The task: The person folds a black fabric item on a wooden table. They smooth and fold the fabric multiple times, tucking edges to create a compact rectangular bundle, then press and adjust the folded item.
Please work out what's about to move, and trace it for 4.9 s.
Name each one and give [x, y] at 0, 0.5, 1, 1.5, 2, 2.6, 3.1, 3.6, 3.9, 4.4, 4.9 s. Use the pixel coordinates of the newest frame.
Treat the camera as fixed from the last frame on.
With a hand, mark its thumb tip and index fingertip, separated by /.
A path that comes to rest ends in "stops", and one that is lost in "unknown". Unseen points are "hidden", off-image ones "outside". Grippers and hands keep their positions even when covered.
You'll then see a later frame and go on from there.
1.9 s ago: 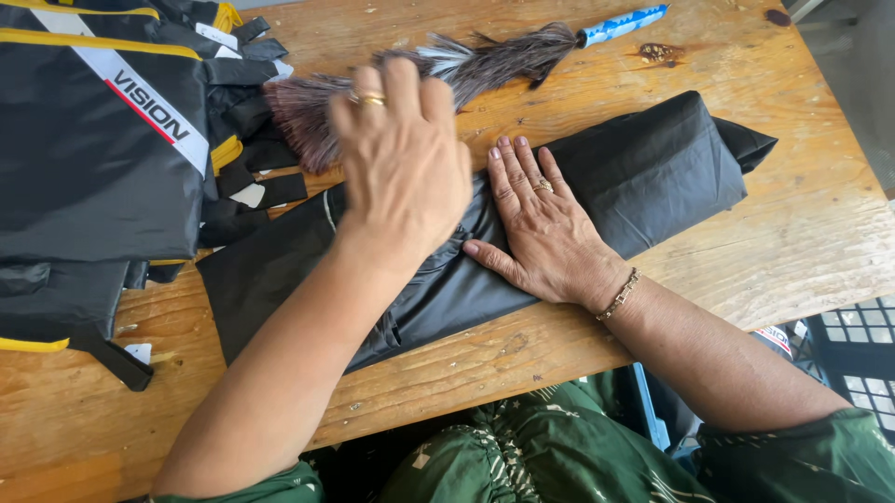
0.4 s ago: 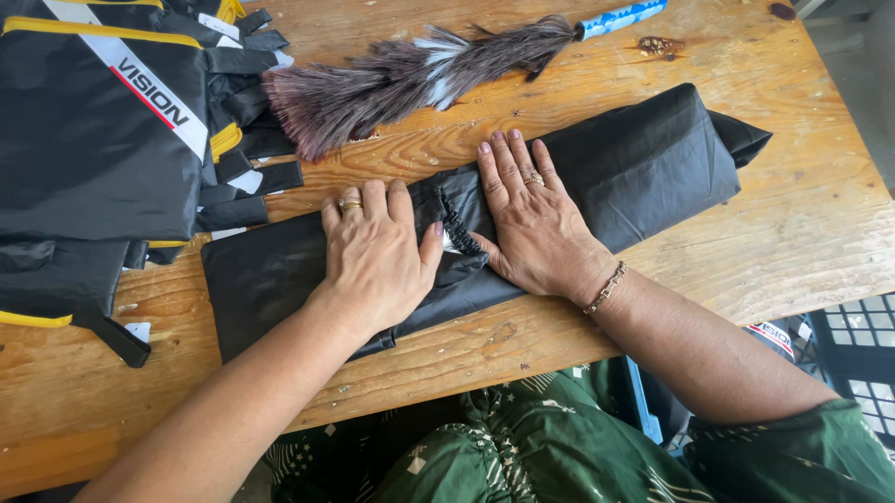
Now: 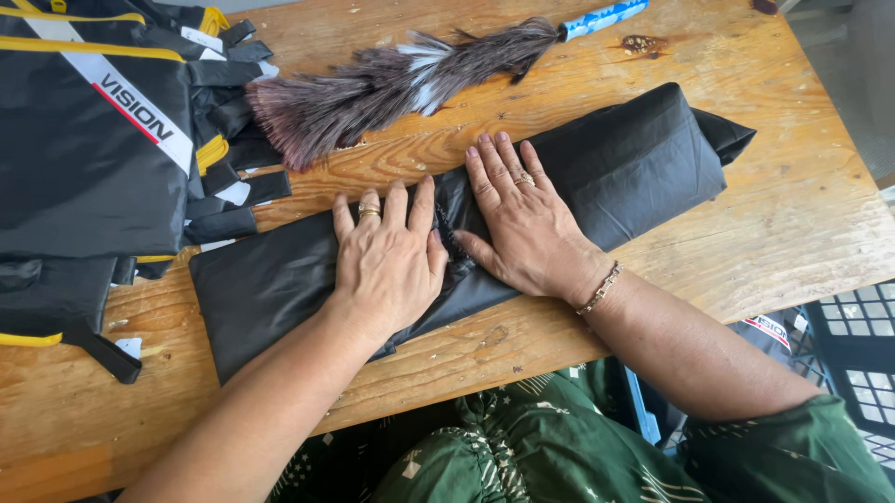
black folded fabric: [459, 240] [438, 270] [356, 311] [356, 295] stops
left hand: [432, 239]/[424, 179] [415, 260]/[410, 205] [405, 265]/[374, 218] [431, 273]/[391, 205] [438, 269]/[395, 205] [439, 269]/[394, 206] [419, 254]/[398, 205] [419, 253]/[396, 206] [412, 253]/[396, 210] [399, 246]/[397, 213] [417, 232]/[386, 199]
right hand: [455, 243]/[468, 154] [483, 251]/[487, 170] [449, 264]/[451, 183] [493, 257]/[494, 166] [499, 257]/[512, 161] [509, 245]/[559, 148] [510, 246]/[559, 161] [490, 260]/[536, 160] [428, 315]/[451, 208] [504, 269]/[543, 172] [503, 269]/[541, 172]

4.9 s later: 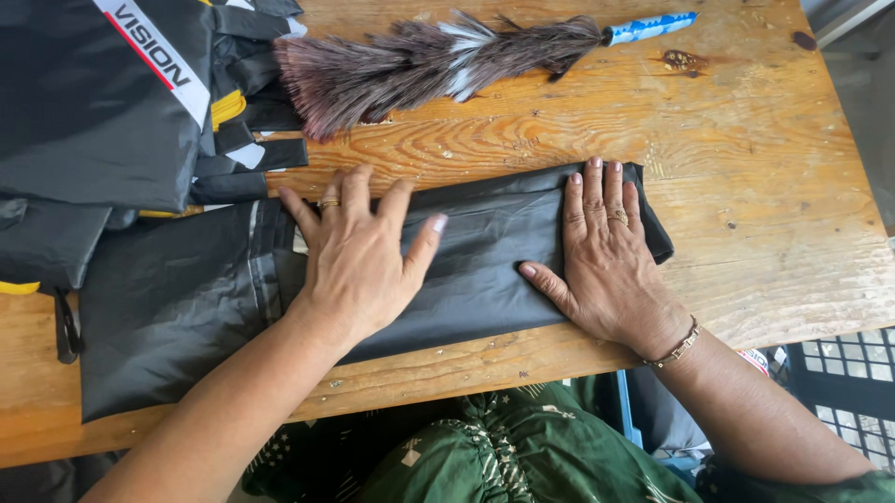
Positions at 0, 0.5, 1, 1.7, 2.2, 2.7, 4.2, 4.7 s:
left hand: [440, 222]/[409, 183] [448, 252]/[472, 195] [448, 250]/[467, 199] [447, 252]/[466, 202] [453, 245]/[424, 210] [454, 258]/[418, 222] [468, 267]/[434, 238] [476, 256]/[434, 244]
right hand: [520, 271]/[573, 177] [521, 272]/[548, 181] [521, 270]/[543, 183] [523, 270]/[545, 182] [566, 240]/[566, 178] [583, 226]/[592, 207] [552, 298]/[540, 252] [548, 317]/[569, 304]

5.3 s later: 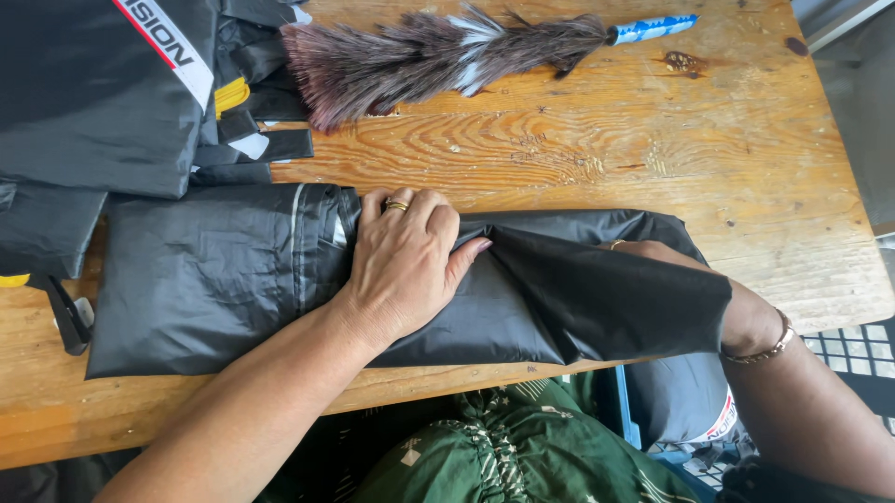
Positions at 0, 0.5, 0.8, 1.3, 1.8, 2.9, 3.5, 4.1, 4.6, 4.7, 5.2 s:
black folded fabric: [397, 282] [402, 280] [399, 277] [397, 274] [404, 264] [409, 264] [417, 265] [425, 263] stops
left hand: [485, 246]/[443, 238] [485, 231]/[443, 222] [484, 225]/[449, 211] [474, 212]/[439, 204] [469, 194]/[433, 189] [408, 169]/[406, 173] [435, 198]/[392, 197] [454, 206]/[431, 202] [454, 208]/[429, 200] [456, 208]/[427, 193] [453, 210]/[422, 170]
right hand: [599, 273]/[570, 262] [760, 152]/[647, 215] [623, 216]/[651, 206] [605, 212]/[628, 206] [596, 199]/[646, 134] [487, 256]/[493, 169] [487, 257]/[493, 171] [494, 256]/[502, 168] stops

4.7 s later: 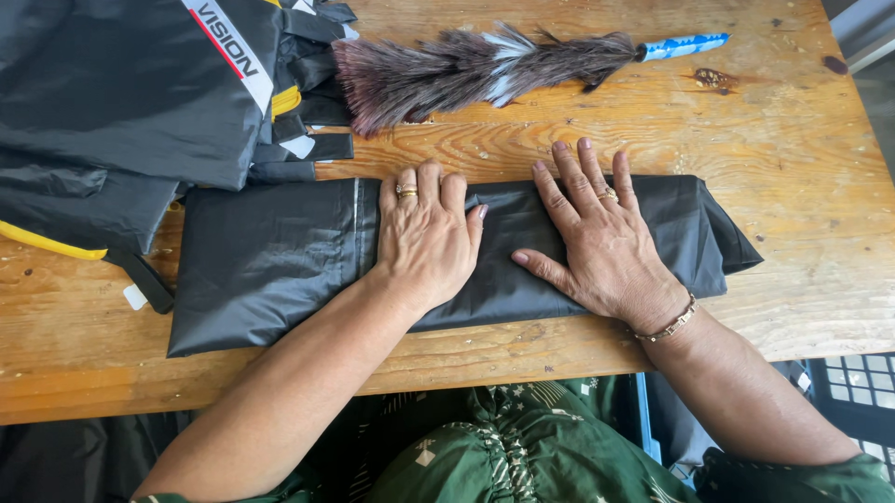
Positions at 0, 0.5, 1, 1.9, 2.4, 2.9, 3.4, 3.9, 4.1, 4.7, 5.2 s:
left hand: [484, 209]/[457, 194] [481, 212]/[454, 173] [480, 211]/[461, 170] [543, 269]/[544, 207] [529, 251]/[539, 206] [536, 258]/[541, 206] [550, 269]/[572, 226] [553, 270]/[566, 213] [552, 272]/[571, 211] [554, 267]/[567, 197] [552, 276]/[574, 220]
right hand: [512, 258]/[535, 166] [514, 255]/[532, 171] [518, 253]/[531, 174] [559, 233]/[597, 153] [623, 281]/[544, 230] [646, 236]/[616, 226] [683, 209]/[650, 186] [674, 211]/[788, 142] [650, 217]/[703, 159] [641, 234]/[640, 228] [589, 237]/[616, 201]

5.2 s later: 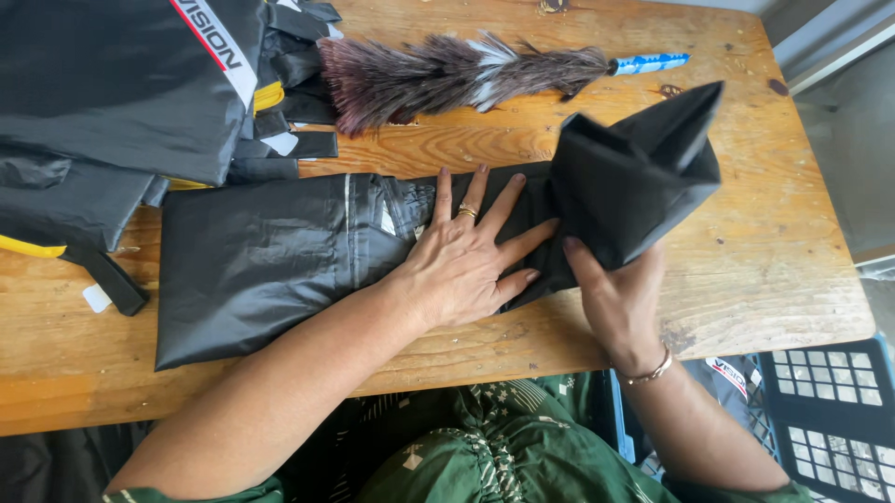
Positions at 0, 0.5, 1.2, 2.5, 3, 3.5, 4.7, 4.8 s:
black folded fabric: [441, 249] [402, 241] [384, 243] [366, 246] [366, 249] [363, 248] [352, 239] [351, 237]
left hand: [537, 276]/[558, 223] [524, 225]/[527, 204] [471, 153]/[472, 182] [504, 261]/[488, 264] [484, 256]/[483, 219] [469, 225]/[475, 170] [477, 166]/[454, 140] [474, 166]/[448, 137]
right hand: [573, 238]/[598, 205] [552, 285]/[529, 234] [518, 294]/[549, 210] [545, 273]/[529, 191] [540, 267]/[472, 199] [514, 262]/[500, 278] [496, 244]/[472, 188] [493, 247]/[463, 191]

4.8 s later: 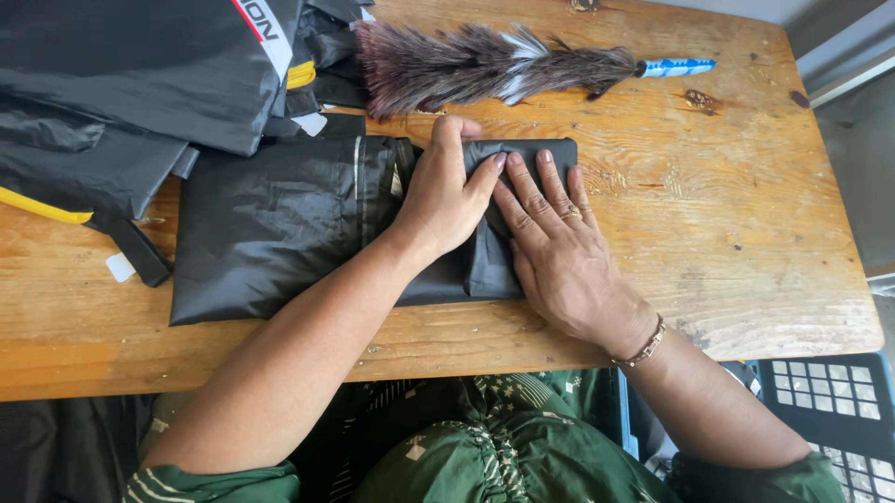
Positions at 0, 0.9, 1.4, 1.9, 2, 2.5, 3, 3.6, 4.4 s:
black folded fabric: [375, 224] [375, 216] [381, 227] [488, 270] [490, 267] [493, 262] [494, 259] [485, 264] [486, 261]
left hand: [500, 159]/[475, 129] [558, 218]/[540, 182] [486, 216]/[409, 155] [483, 286]/[509, 205] [490, 250]/[516, 195] [591, 308]/[626, 222] [584, 304]/[592, 222] [589, 301]/[583, 220] [587, 308]/[581, 220]
right hand: [517, 240]/[492, 182] [500, 249]/[492, 185] [516, 240]/[496, 186] [623, 273]/[592, 213] [625, 274]/[594, 214] [612, 283]/[595, 215] [644, 224]/[660, 155] [576, 233]/[609, 166] [570, 237]/[610, 159]

